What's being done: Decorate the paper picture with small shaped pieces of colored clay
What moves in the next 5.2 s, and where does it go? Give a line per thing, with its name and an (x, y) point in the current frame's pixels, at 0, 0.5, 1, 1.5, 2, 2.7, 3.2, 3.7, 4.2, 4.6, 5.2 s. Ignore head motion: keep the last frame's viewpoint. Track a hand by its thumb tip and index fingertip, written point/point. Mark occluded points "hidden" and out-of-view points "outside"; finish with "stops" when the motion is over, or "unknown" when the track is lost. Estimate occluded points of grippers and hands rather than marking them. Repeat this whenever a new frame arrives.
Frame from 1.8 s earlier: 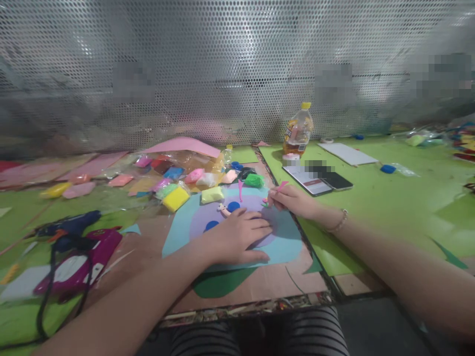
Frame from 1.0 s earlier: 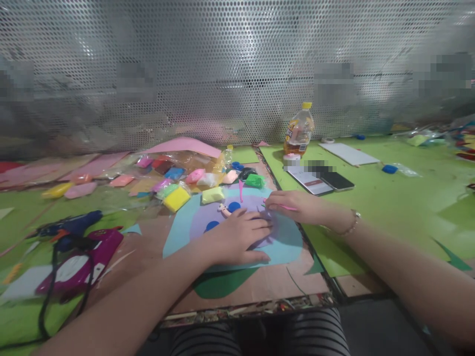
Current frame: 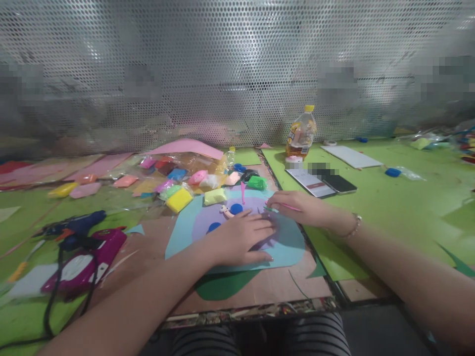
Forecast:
light blue and purple paper picture: (237, 230) (237, 230) (237, 230) (237, 230) (237, 230) (237, 230) (237, 230) (237, 230) (247, 224) (253, 222) (252, 222)
pink sculpting tool: (288, 207) (283, 191) (283, 192) (283, 192) hidden hidden hidden hidden hidden hidden hidden
pale green clay packet: (215, 197) (219, 195) (219, 193) (214, 186) (214, 184) (214, 183) (213, 183) (213, 182) (213, 182) stops
left hand: (272, 257)/(280, 231) (217, 189)/(222, 191) (225, 195)/(222, 188) (206, 194)/(211, 181) (206, 197)/(208, 181) (208, 194)/(214, 182) (211, 195)/(213, 180) (211, 195)/(215, 179) (210, 196)/(214, 180) (208, 196)/(215, 181) (212, 193)/(222, 181)
right hand: (274, 207)/(269, 212) (281, 189)/(275, 198) (281, 191)/(276, 200) (277, 194)/(275, 198) (279, 188)/(274, 190) (279, 194)/(273, 196) (285, 196)/(272, 195) (279, 197)/(277, 193) (287, 191)/(283, 188) (295, 190)/(284, 189) (276, 189)/(269, 191)

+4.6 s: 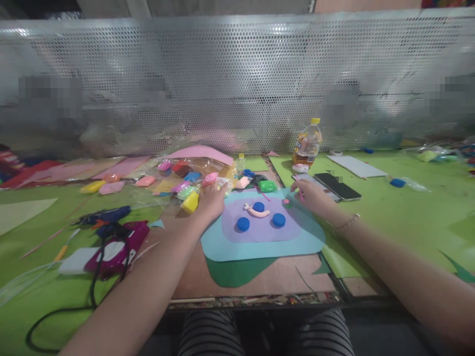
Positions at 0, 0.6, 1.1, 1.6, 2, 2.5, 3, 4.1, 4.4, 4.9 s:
pink sculpting tool: hidden hidden (258, 190) (236, 198) (236, 198) (236, 198) (236, 198) hidden hidden hidden
pale green clay packet: (223, 185) (227, 183) (213, 196) stops
left hand: (220, 198)/(226, 184) (224, 194)/(233, 184) (239, 194)/(240, 197) (226, 194)/(224, 199) (219, 201)/(216, 197) (225, 197)/(216, 196) (227, 198)/(223, 200) (180, 189)/(178, 184) (179, 190)/(176, 182) (189, 184)/(175, 180)
right hand: (301, 195)/(291, 194) (284, 192)/(277, 194) (249, 192)/(244, 193) (280, 179)/(279, 182) (285, 181)/(283, 186) (285, 186)/(281, 189) stops

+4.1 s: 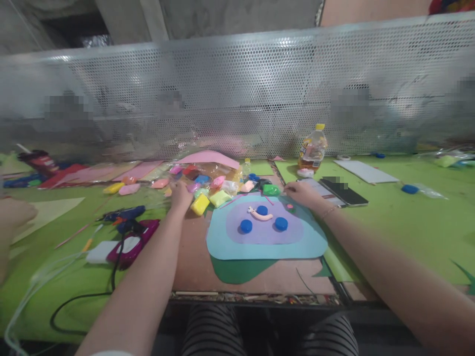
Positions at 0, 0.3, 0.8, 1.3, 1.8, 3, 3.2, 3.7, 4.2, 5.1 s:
brown clay packet: hidden hidden hidden hidden hidden hidden hidden hidden (203, 165) (252, 203)
left hand: (189, 191)/(187, 186) (188, 192)/(186, 184) (198, 187)/(185, 183) (199, 188)/(185, 180) (189, 190)/(176, 179) (177, 179)/(179, 174) (187, 177)/(188, 175) (196, 180)/(190, 175) (204, 156)/(204, 158) (251, 190)/(246, 196)
right hand: (288, 191)/(285, 195) (288, 192)/(285, 195) (288, 191)/(284, 195) (288, 192)/(285, 195) (287, 192)/(284, 196) (285, 193)/(282, 198) (285, 193)/(282, 198) (284, 193)/(282, 198) (284, 182)/(283, 187) (259, 207)/(264, 213)

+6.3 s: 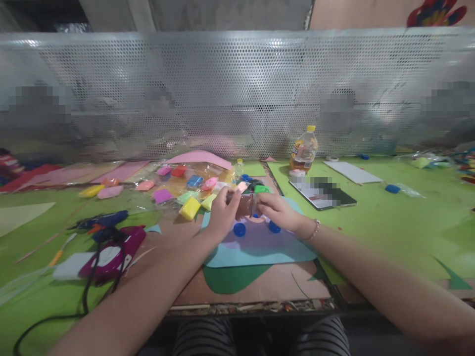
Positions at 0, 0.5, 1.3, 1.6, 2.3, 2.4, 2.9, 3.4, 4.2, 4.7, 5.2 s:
left hand: (239, 192)/(238, 198) (239, 192)/(238, 198) (241, 193)/(239, 198) (240, 192)/(238, 197) (253, 204)/(247, 212) (250, 202)/(244, 213) (246, 201)/(241, 212) (245, 200)/(242, 212) (262, 220)/(252, 191) (255, 211)/(250, 194) (253, 211)/(249, 196)
right hand: (260, 207)/(262, 213) (259, 210)/(261, 213) (260, 208)/(263, 211) (259, 204)/(262, 211) (257, 200)/(266, 210) (255, 204)/(264, 212) (255, 205)/(263, 213) (255, 206)/(261, 214) (263, 200)/(267, 207) (262, 198)/(266, 207) (257, 203)/(249, 196)

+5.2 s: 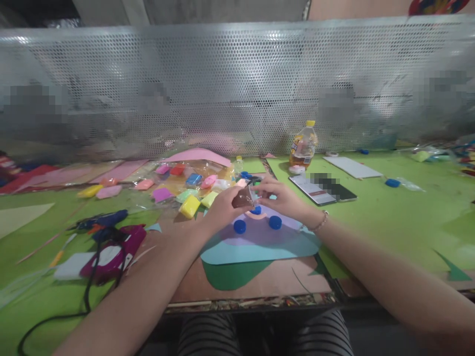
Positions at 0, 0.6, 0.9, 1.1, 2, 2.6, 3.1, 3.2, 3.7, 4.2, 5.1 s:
left hand: (252, 208)/(248, 193) (254, 208)/(249, 199) (253, 208)/(250, 198) (252, 209)/(250, 199) (257, 215)/(254, 205) (255, 213)/(253, 203) (255, 211)/(249, 209) (255, 209)/(250, 205) (257, 212)/(250, 207) (256, 206)/(247, 208) (256, 211)/(247, 203)
right hand: (256, 199)/(249, 193) (256, 202)/(251, 202) (257, 200)/(255, 195) (257, 203)/(251, 196) (258, 207)/(263, 209) (256, 205)/(254, 205) (260, 203)/(265, 205) (261, 202)/(264, 203) (257, 204)/(254, 203) (261, 193)/(261, 199) (257, 203)/(256, 206)

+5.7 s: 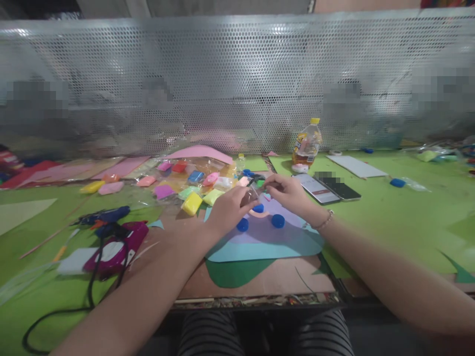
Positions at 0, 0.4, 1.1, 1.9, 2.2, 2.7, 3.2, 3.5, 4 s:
brown clay packet: (249, 197) (250, 198) (250, 198) (252, 198) (255, 203) (249, 198) (252, 201) (250, 200) (226, 189)
left hand: (258, 203)/(251, 196) (257, 203)/(249, 196) (258, 204)/(251, 198) (259, 206)/(250, 199) (261, 212)/(252, 205) (256, 204)/(249, 197) (258, 208)/(252, 201) (257, 205)/(251, 199) (229, 196)/(226, 189)
right hand: (271, 190)/(264, 190) (271, 196)/(263, 195) (265, 189)/(265, 196) (263, 190)/(265, 200) (265, 197)/(274, 204) (265, 190)/(262, 194) (262, 200)/(259, 206) (265, 189)/(264, 195) (272, 177)/(278, 185)

